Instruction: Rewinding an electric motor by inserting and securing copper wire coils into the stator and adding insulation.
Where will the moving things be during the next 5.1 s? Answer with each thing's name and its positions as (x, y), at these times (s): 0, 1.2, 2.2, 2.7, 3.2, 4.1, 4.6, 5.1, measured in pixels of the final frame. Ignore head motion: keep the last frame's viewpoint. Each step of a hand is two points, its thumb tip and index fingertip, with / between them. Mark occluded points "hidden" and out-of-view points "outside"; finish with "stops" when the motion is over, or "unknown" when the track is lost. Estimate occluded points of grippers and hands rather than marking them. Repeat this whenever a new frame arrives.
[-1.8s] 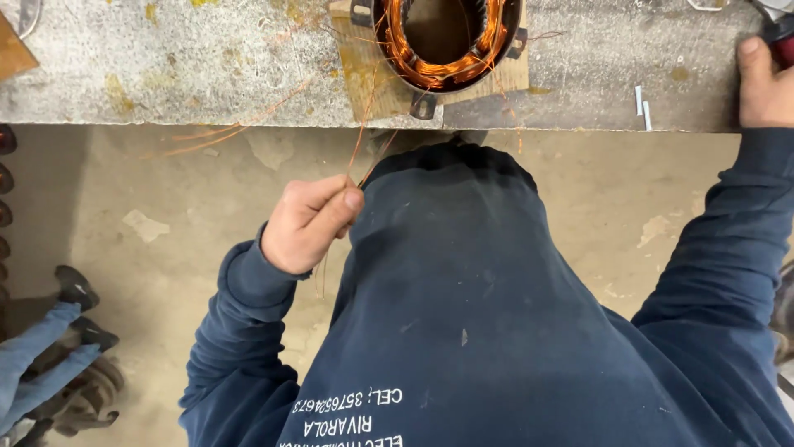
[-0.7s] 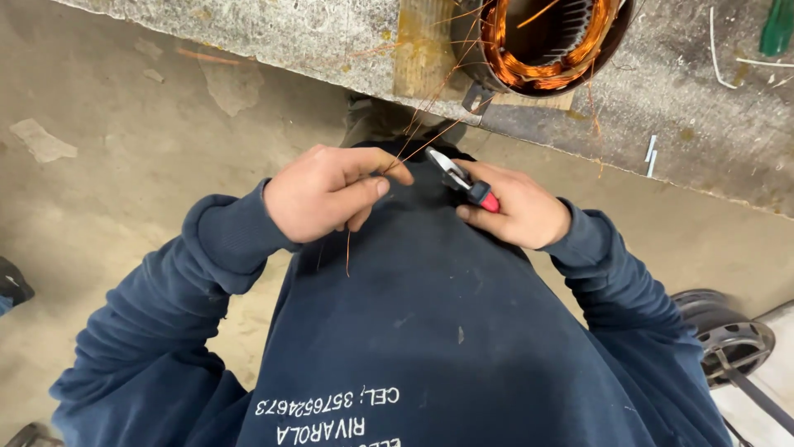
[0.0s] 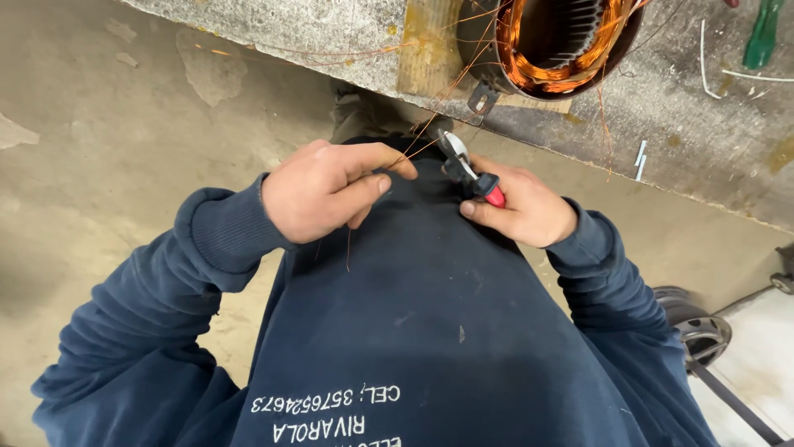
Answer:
red and black diagonal cutters: (470, 174) (460, 155) (450, 150) (450, 148) (453, 149) (457, 149) (453, 149) (437, 151)
copper wire ends: (370, 184) (366, 182) (350, 170) (359, 164) (363, 159) (356, 149) (354, 150) (374, 179)
left hand: (384, 181)/(409, 174) (369, 185)/(383, 183) (355, 172)/(368, 173) (359, 172)/(372, 174) (353, 172)/(369, 167) (350, 159)/(366, 158) (350, 162)/(366, 159) (339, 194)/(362, 190)
right hand: (464, 212)/(452, 169) (449, 196)/(438, 157) (442, 198)/(430, 177) (444, 198)/(430, 178) (448, 202)/(438, 186) (455, 203)/(426, 163) (449, 199)/(434, 177) (447, 189)/(445, 157)

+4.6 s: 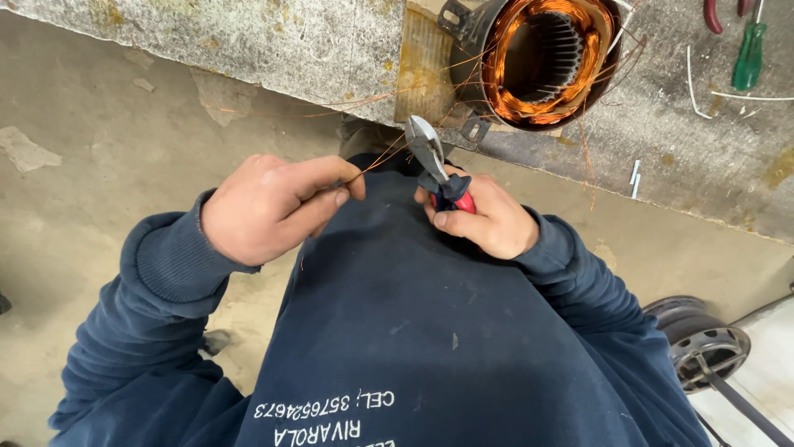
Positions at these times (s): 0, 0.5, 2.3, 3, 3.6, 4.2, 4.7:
red and black diagonal cutters: (440, 178) (426, 179) (714, 148) (740, 127) (785, 189) stops
copper wire ends: (344, 184) (363, 209) hidden hidden hidden hidden hidden
short white insulation sleeve: (690, 88) (690, 88) (690, 88) (690, 88) (708, 93) (570, 194) (517, 210)
long white insulation sleeve: (754, 98) (754, 98) (754, 98) (754, 98) (754, 98) (779, 107) (754, 140)
left hand: (340, 195)/(355, 192) (330, 225)/(352, 220) (629, 237)/(634, 222) (685, 143)/(700, 137) (707, 105)/(725, 100) (572, 197)/(583, 185) (522, 207)/(525, 209)
right hand: (439, 224)/(424, 202) (438, 213)/(436, 183) unknown

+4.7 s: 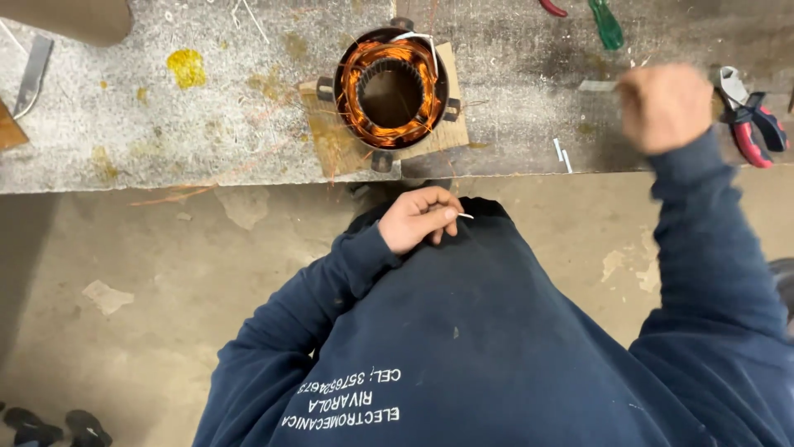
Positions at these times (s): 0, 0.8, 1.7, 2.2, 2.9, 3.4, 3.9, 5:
short white insulation sleeve: (454, 215) (427, 214) (420, 223) (446, 215) (432, 218) (439, 209) stops
long white insulation sleeve: (664, 84) (505, 195) (496, 180) (511, 184) (486, 182) (492, 174) (497, 175) (500, 174)
left hand: (453, 211)/(461, 212) (443, 205)/(440, 222) (436, 208)/(444, 217) (448, 207)/(459, 218) (445, 208)/(456, 217) stops
right hand: (628, 105)/(621, 101) (448, 222)/(460, 191) (445, 204)/(435, 160) (475, 208)/(463, 172) (459, 203)/(445, 177) (466, 196)/(457, 179) (474, 194)/(468, 182) (475, 198)/(468, 183)

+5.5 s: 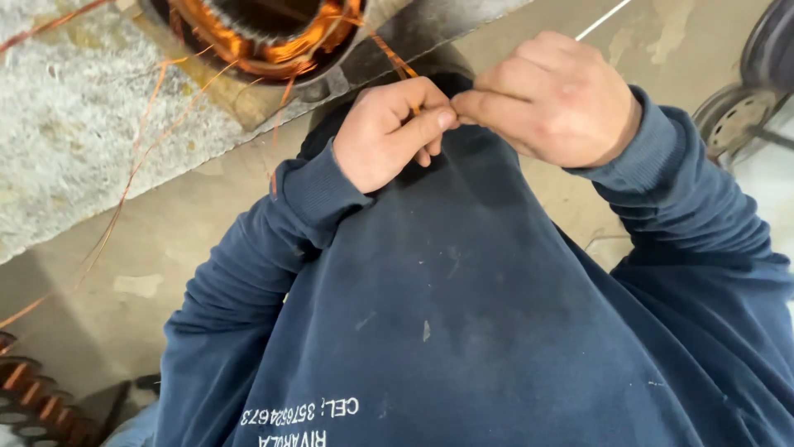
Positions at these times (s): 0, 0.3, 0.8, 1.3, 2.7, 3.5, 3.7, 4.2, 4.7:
short white insulation sleeve: (473, 81) (505, 42) outside outside (662, 16) outside outside outside outside
long white insulation sleeve: (540, 65) outside outside outside outside outside outside outside outside
left hand: (448, 116)/(449, 128) (509, 46)/(510, 60) outside outside (658, 22)/(658, 31) outside/(607, 7) outside/(594, 1) outside outside

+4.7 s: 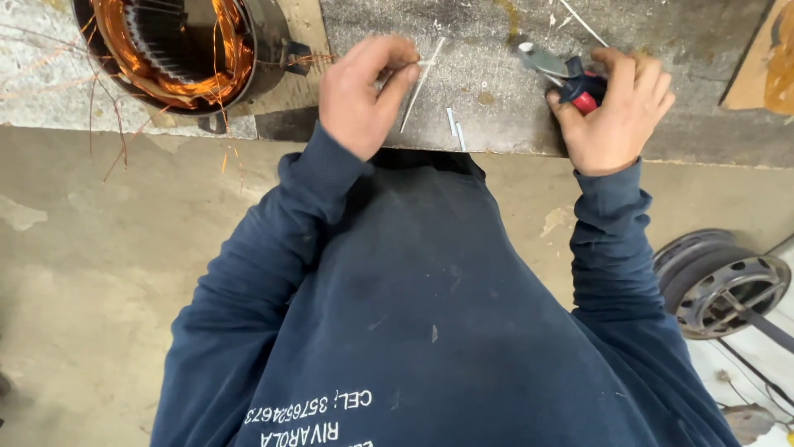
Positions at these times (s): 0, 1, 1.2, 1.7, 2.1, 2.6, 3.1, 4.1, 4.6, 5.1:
red and black diagonal cutters: (571, 82) (520, 123) stops
short white insulation sleeve: (403, 66) (400, 170) (391, 168) (353, 203) (340, 223) (351, 198) (342, 170) (337, 155) stops
left hand: (411, 67)/(407, 59) (386, 189)/(390, 186) (371, 195)/(380, 190) (322, 200)/(325, 183) (327, 185)/(329, 166) (338, 188)/(341, 168) (333, 178)/(336, 156) (321, 155)/(313, 145) (321, 163)/(317, 154) (324, 171)/(328, 145)
right hand: (560, 106)/(595, 68) (423, 161)/(425, 148) (387, 182)/(390, 170) (353, 205)/(355, 206) (340, 225)/(340, 214) (343, 222)/(349, 208) (336, 194)/(355, 187) (352, 163)/(354, 146) (360, 159)/(357, 149) (359, 160)/(361, 150)

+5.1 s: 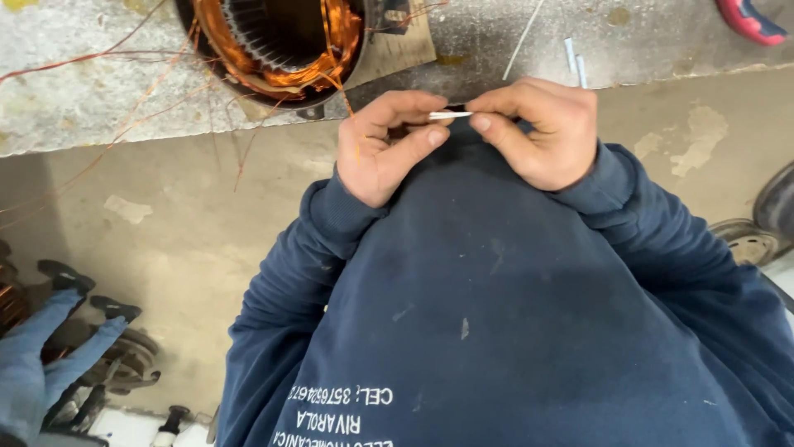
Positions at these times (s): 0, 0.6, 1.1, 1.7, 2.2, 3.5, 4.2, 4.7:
red and black diagonal cutters: (752, 17) (752, 17) (752, 17) (760, 17) (580, 141) (543, 179) stops
short white insulation sleeve: (449, 115) (473, 120) (487, 128) (482, 122) (468, 175) (473, 185) stops
left hand: (438, 135)/(437, 102) (451, 124)/(447, 123) (473, 135)/(473, 127) (465, 131)/(465, 129) (455, 173)/(453, 179) (462, 182)/(456, 190) stops
right hand: (478, 115)/(480, 102) (485, 122)/(488, 110) (502, 132)/(511, 123) (720, 33)/(753, 16) (592, 172)/(574, 147) (590, 199)/(543, 154) (592, 195)/(541, 152) (595, 193)/(547, 152)

